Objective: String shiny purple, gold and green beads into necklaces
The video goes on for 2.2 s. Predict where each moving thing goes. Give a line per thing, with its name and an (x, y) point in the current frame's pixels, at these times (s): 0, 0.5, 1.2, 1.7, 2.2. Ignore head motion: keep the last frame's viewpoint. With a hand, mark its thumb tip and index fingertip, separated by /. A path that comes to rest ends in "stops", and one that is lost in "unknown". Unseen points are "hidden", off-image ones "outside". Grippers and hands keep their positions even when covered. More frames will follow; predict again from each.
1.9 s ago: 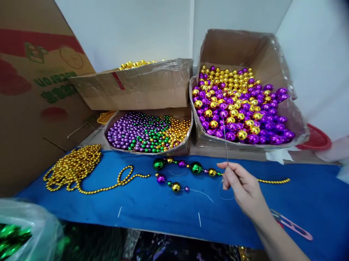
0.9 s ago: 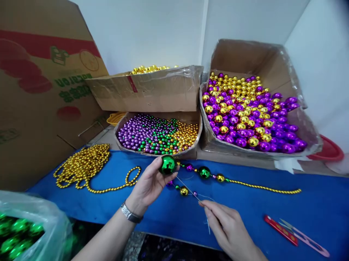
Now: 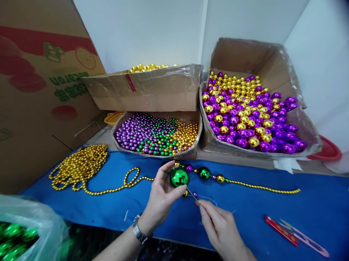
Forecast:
long beading needle: (192, 194) (191, 174) (198, 174) (198, 171) (197, 168)
large green bead: (179, 178) (200, 188) (207, 188) (207, 186) (206, 182)
left hand: (186, 186)/(174, 163) (172, 152)/(173, 144) (175, 143)/(176, 142) (189, 142)/(190, 140) (191, 152)/(191, 150)
right hand: (204, 212)/(195, 205) (210, 206)/(203, 201) (216, 206)/(210, 201) (216, 204)/(210, 199) (217, 201)/(210, 194)

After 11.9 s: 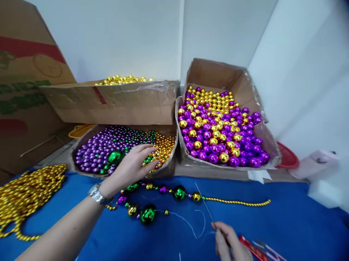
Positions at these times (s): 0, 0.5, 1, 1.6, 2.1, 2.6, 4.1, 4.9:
long beading needle: hidden hidden (217, 211) (191, 217) (188, 218) (189, 217) (185, 210) (180, 204)
medium purple bead: hidden hidden hidden (170, 188) (169, 195) (167, 197) (195, 226) (191, 220)
left hand: (157, 161)/(159, 150) (203, 146)/(206, 145) (222, 152)/(222, 145) (169, 187)/(172, 179) (169, 194)/(173, 185) (169, 198)/(172, 187) (151, 165)/(153, 163) (168, 186)/(167, 182)

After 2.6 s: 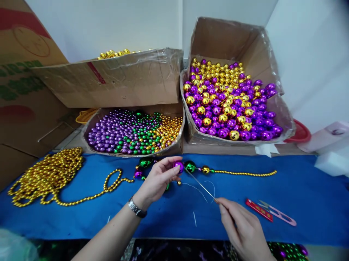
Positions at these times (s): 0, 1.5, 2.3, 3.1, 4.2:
long beading needle: (200, 183) (195, 179) (191, 173) (203, 163) (195, 167)
medium purple bead: (179, 167) (206, 190) (202, 186) (217, 184) (208, 185)
small green bead: hidden hidden (180, 158) (209, 172) (199, 173)
left hand: (181, 168)/(182, 159) (159, 143)/(160, 141) (179, 157)/(178, 155) (215, 123)/(211, 116) (187, 148)/(184, 145)
right hand: (222, 211)/(214, 202) (215, 207)/(211, 197) (214, 202)/(208, 195) (225, 198)/(219, 194) (217, 200)/(211, 194)

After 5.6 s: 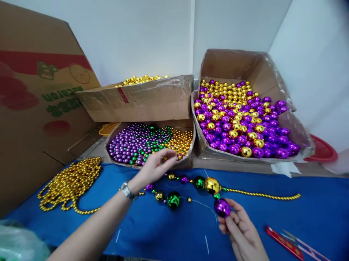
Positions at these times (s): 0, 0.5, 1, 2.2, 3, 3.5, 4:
long beading needle: (208, 176) (211, 175) (209, 176) (191, 180) (196, 182) (201, 193) (214, 175)
medium purple bead: (222, 208) (226, 208) (226, 210) (213, 210) (214, 205) (209, 212) (160, 210)
small green bead: (217, 196) (221, 196) (219, 197) (205, 198) (206, 196) hidden hidden
medium gold bead: (212, 186) (216, 185) (214, 187) (196, 188) (198, 188) (203, 203) (178, 210)
small purple bead: hidden hidden hidden (185, 172) (191, 179) hidden hidden
left hand: (176, 160)/(179, 156) (155, 150)/(156, 150) (151, 158)/(154, 158) (186, 171)/(186, 170) (197, 182)/(195, 178) (204, 188)/(204, 190) (205, 168)/(208, 162)
right hand: (227, 214)/(225, 201) (232, 217)/(230, 203) (231, 216)/(229, 203) (225, 216)/(221, 205) (226, 216)/(222, 203) (226, 214)/(218, 200) (230, 204)/(220, 202)

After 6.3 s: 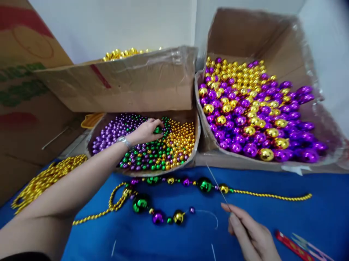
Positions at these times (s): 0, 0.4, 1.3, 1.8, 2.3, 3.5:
long beading needle: (218, 186) (203, 201) (199, 223) (198, 225) (197, 195) (199, 195)
large green bead: (158, 130) (148, 210) hidden outside (214, 238) (220, 233)
left hand: (162, 137)/(163, 128) (154, 161)/(164, 151) (183, 209)/(179, 184) (192, 230)/(182, 184) (168, 153)/(170, 148) (191, 181)/(192, 177)
right hand: (231, 224)/(221, 208) (228, 251)/(216, 230) outside/(209, 238) (216, 256)/(203, 237) (227, 252)/(219, 244) (233, 249)/(221, 237)

